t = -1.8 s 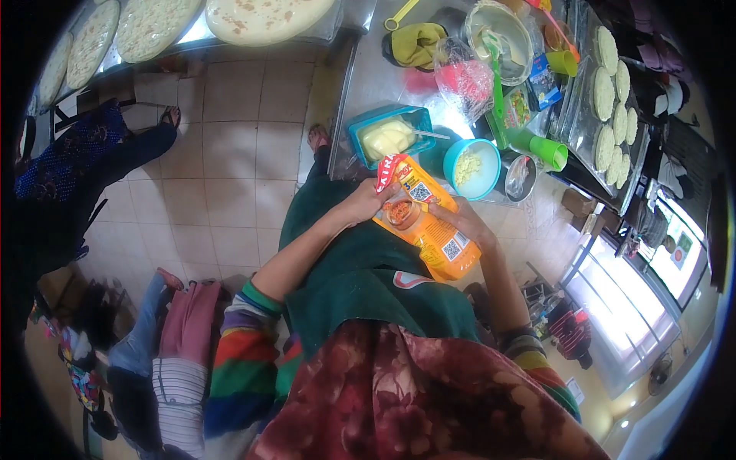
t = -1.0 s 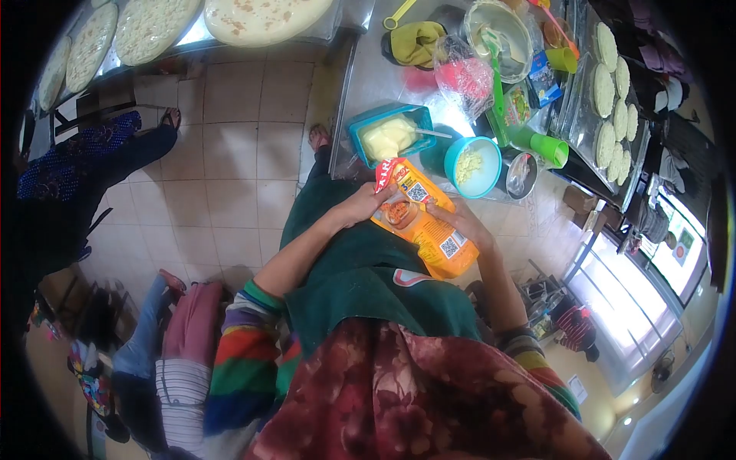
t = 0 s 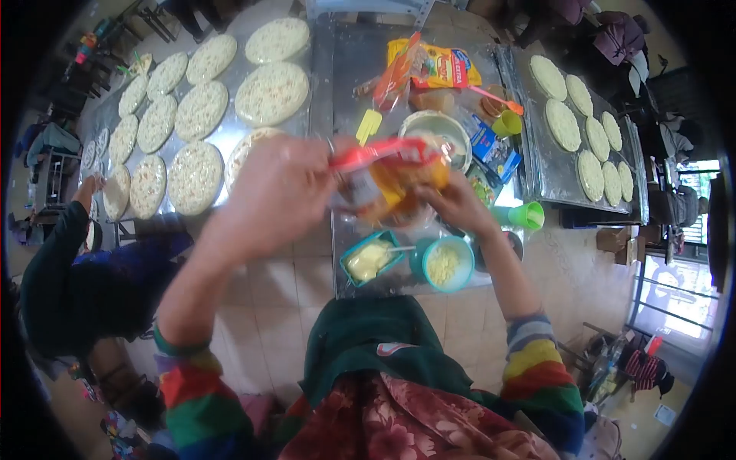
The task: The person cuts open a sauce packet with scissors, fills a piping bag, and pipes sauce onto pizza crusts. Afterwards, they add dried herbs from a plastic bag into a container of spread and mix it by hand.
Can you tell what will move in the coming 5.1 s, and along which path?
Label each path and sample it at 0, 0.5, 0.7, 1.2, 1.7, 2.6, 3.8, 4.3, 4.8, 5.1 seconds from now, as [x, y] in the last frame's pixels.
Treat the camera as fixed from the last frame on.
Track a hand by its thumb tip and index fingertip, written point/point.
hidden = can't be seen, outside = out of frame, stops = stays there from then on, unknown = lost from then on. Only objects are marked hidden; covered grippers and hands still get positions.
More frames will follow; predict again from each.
orange sauce pouch with red top: [389, 178] [352, 38] [352, 29] [358, 36] [356, 39] [356, 39] hidden hidden hidden hidden
clear plastic bag of dried herbs: hidden hidden hidden hidden hidden [438, 206] [347, 312] [353, 307] [350, 300] [344, 294]
left hand: [327, 167]/[348, 158] [341, 2]/[335, 2] [347, 4]/[337, 5] [361, 17]/[343, 17] outside [388, 194]/[420, 191] [325, 295]/[346, 298] [331, 292]/[348, 296] [325, 286]/[345, 287] [317, 280]/[340, 279]
right hand: [413, 193]/[404, 181] [463, 74]/[452, 61] [505, 101]/[496, 95] [517, 134]/[510, 129] [467, 123]/[468, 114] [478, 200]/[479, 192] [374, 315]/[373, 309] [358, 311]/[361, 299] [355, 303]/[356, 291] [356, 290]/[359, 281]

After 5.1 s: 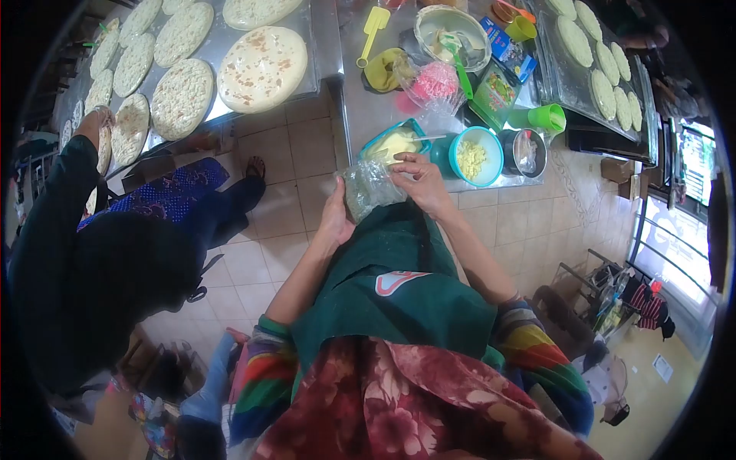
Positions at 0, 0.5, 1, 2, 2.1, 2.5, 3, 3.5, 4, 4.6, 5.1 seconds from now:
clear plastic bag of dried herbs: [371, 189] [347, 194] [357, 191] [368, 198] [368, 196] [361, 193] [357, 193] [363, 196] [362, 197] [351, 197] [352, 195]
left hand: [337, 177]/[363, 175] [315, 190]/[340, 184] [323, 182]/[348, 178] [341, 184]/[362, 186] [339, 183]/[361, 183] [331, 184]/[354, 182] [325, 188]/[348, 181] [336, 181]/[361, 179] [336, 184]/[358, 182] [320, 192]/[344, 187] [321, 190]/[345, 185]
right hand: [389, 179]/[390, 169] [404, 151]/[402, 140] [403, 154]/[402, 142] [375, 199]/[373, 189] [377, 194]/[376, 183] [398, 162]/[398, 151] [408, 147]/[409, 138] [382, 190]/[379, 182] [372, 199]/[372, 188] [394, 162]/[394, 154] [399, 152]/[403, 146]

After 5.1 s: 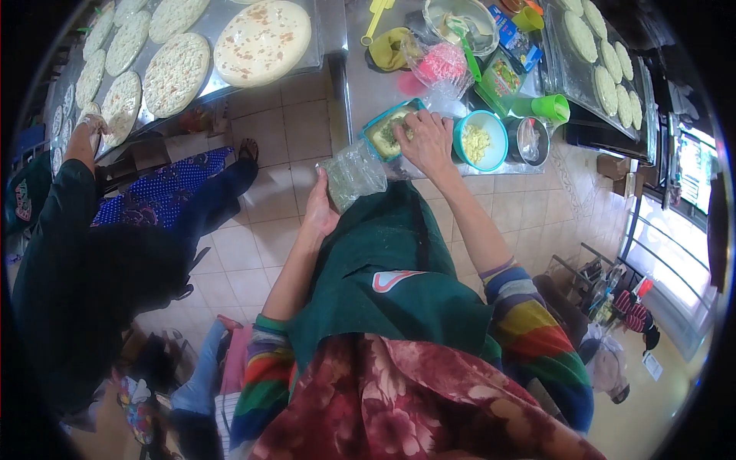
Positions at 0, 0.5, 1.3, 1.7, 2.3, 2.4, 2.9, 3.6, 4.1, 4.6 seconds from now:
clear plastic bag of dried herbs: [353, 175] [359, 177] [521, 72] outside hidden hidden hidden hidden hidden hidden
metal spoon: [433, 119] [433, 119] [433, 119] [433, 119] [433, 119] [433, 119] [412, 120] [422, 128] [417, 129] [407, 136]
left hand: [321, 168]/[346, 164] [323, 167]/[352, 164] [520, 143]/[554, 97] [618, 93]/[626, 68] [358, 128]/[356, 122] [362, 140]/[358, 135] [368, 138]/[363, 131] [370, 140]/[368, 130] stops
right hand: [405, 130]/[409, 125] [405, 134]/[409, 113] [535, 63]/[533, 52] outside [509, 43]/[502, 36] [473, 103]/[464, 94] [427, 130]/[419, 118] [441, 144]/[430, 130] [436, 131]/[433, 127] [431, 138]/[425, 133]

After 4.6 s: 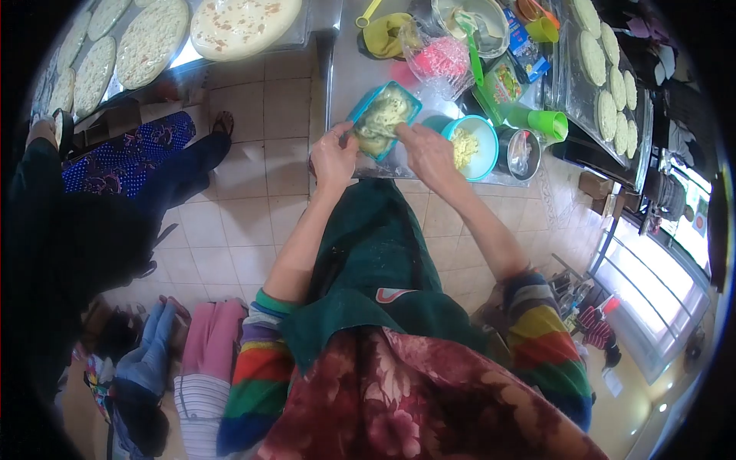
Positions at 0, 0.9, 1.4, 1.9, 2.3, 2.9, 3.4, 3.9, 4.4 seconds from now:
metal spoon: [390, 133] [390, 125] [410, 111] [408, 117] [386, 141] [385, 130] [385, 139] [403, 106] [395, 125]
right hand: [416, 139]/[410, 133] [407, 140]/[402, 133] [426, 121]/[421, 113] [423, 130]/[417, 123] [407, 155]/[401, 146] [406, 140]/[400, 135] [408, 147]/[403, 141] [424, 118]/[419, 109] [412, 143]/[406, 132]

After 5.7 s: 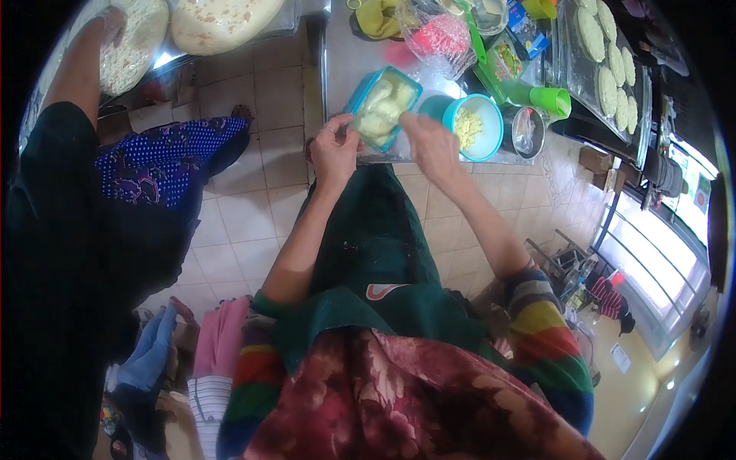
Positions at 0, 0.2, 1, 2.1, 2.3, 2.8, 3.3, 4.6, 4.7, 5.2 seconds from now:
metal spoon: [394, 117] [389, 120] hidden [401, 100] hidden hidden hidden [406, 103] [389, 109] [408, 100]
right hand: [415, 133]/[410, 124] [416, 131]/[411, 122] [426, 126]/[422, 115] [424, 114]/[415, 103] [433, 118]/[426, 106] [414, 134]/[408, 123] [404, 154]/[396, 141] [431, 115]/[423, 105] [410, 125]/[401, 117] [425, 115]/[423, 109]

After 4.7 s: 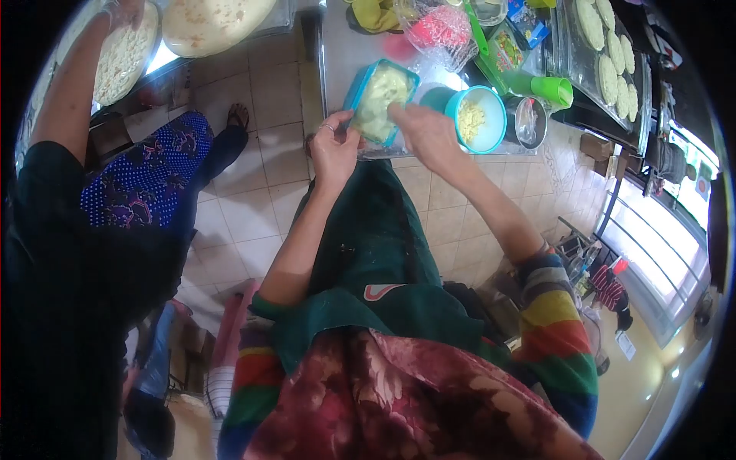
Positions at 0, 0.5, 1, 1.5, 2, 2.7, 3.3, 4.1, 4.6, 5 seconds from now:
metal spoon: [386, 108] [407, 97] [410, 97] [431, 102] [431, 102] [431, 102] [431, 102] [431, 102] [413, 97] [417, 123]
pink cup lined with clear plastic bag: [440, 29] [440, 29] [440, 29] [440, 29] [429, 38] [425, 32] [454, 25] [370, 186] [382, 199] [403, 174]
left hand: [355, 127]/[353, 113] [359, 129]/[357, 116] [367, 129]/[363, 117] [422, 6]/outside [425, 19]/[419, 18] [408, 4]/[403, 9] outside [398, 225]/[388, 164] [390, 221]/[390, 183] [413, 194]/[405, 158]
right hand: [410, 125]/[400, 117] [426, 112]/[422, 107] [430, 107]/[430, 98] [488, 74]/[485, 65] [452, 54]/[454, 40] [416, 40]/[447, 14] [441, 44]/[481, 7] [399, 241]/[404, 154] [435, 122]/[435, 107] [446, 137]/[439, 125]

